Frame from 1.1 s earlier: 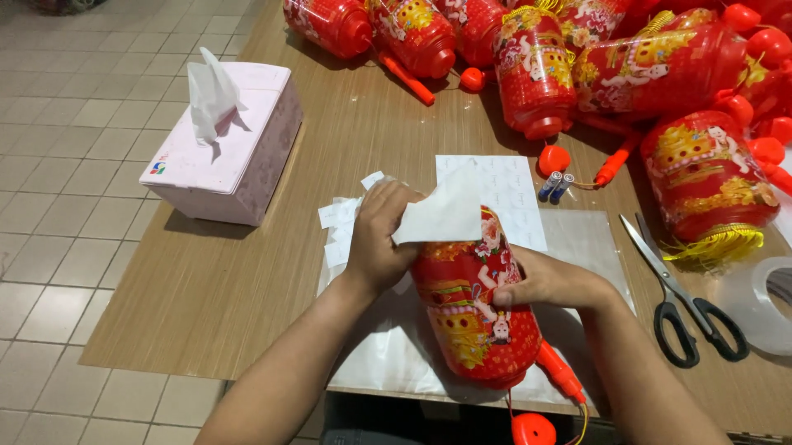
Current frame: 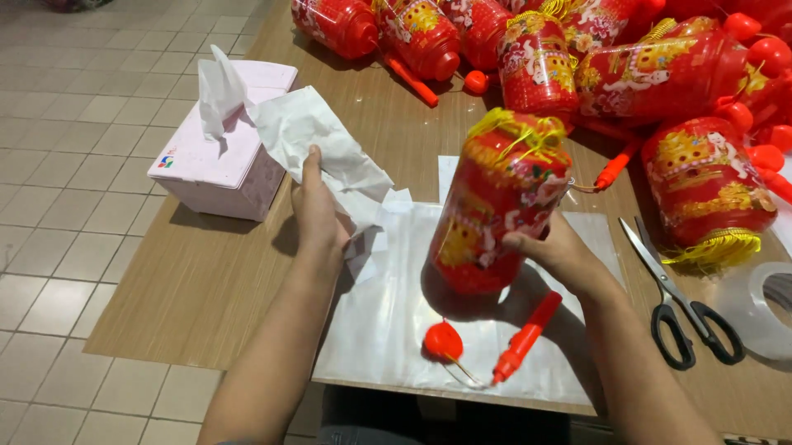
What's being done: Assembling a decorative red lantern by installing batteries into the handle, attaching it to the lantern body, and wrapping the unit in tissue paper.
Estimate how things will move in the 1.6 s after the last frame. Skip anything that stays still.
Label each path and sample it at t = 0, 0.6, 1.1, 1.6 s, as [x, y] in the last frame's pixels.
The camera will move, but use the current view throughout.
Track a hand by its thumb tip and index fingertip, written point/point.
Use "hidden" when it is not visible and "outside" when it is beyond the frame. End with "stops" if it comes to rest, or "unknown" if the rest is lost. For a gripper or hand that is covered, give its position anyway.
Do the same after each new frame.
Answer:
red lantern with yellow tassel: [497, 204] [512, 194] [510, 197] [481, 209]
white tissue sheet: [322, 151] [342, 110] [368, 156] [365, 162]
red lantern handle stick with round cap on a string: [527, 336] [515, 329] [505, 333] [505, 333]
left hand: [318, 143]/[323, 152] [326, 101]/[317, 102] [412, 152]/[393, 137] [486, 240]/[459, 180]
right hand: [487, 241]/[492, 193] [498, 211]/[525, 176] [514, 193]/[514, 176] [509, 199]/[501, 174]

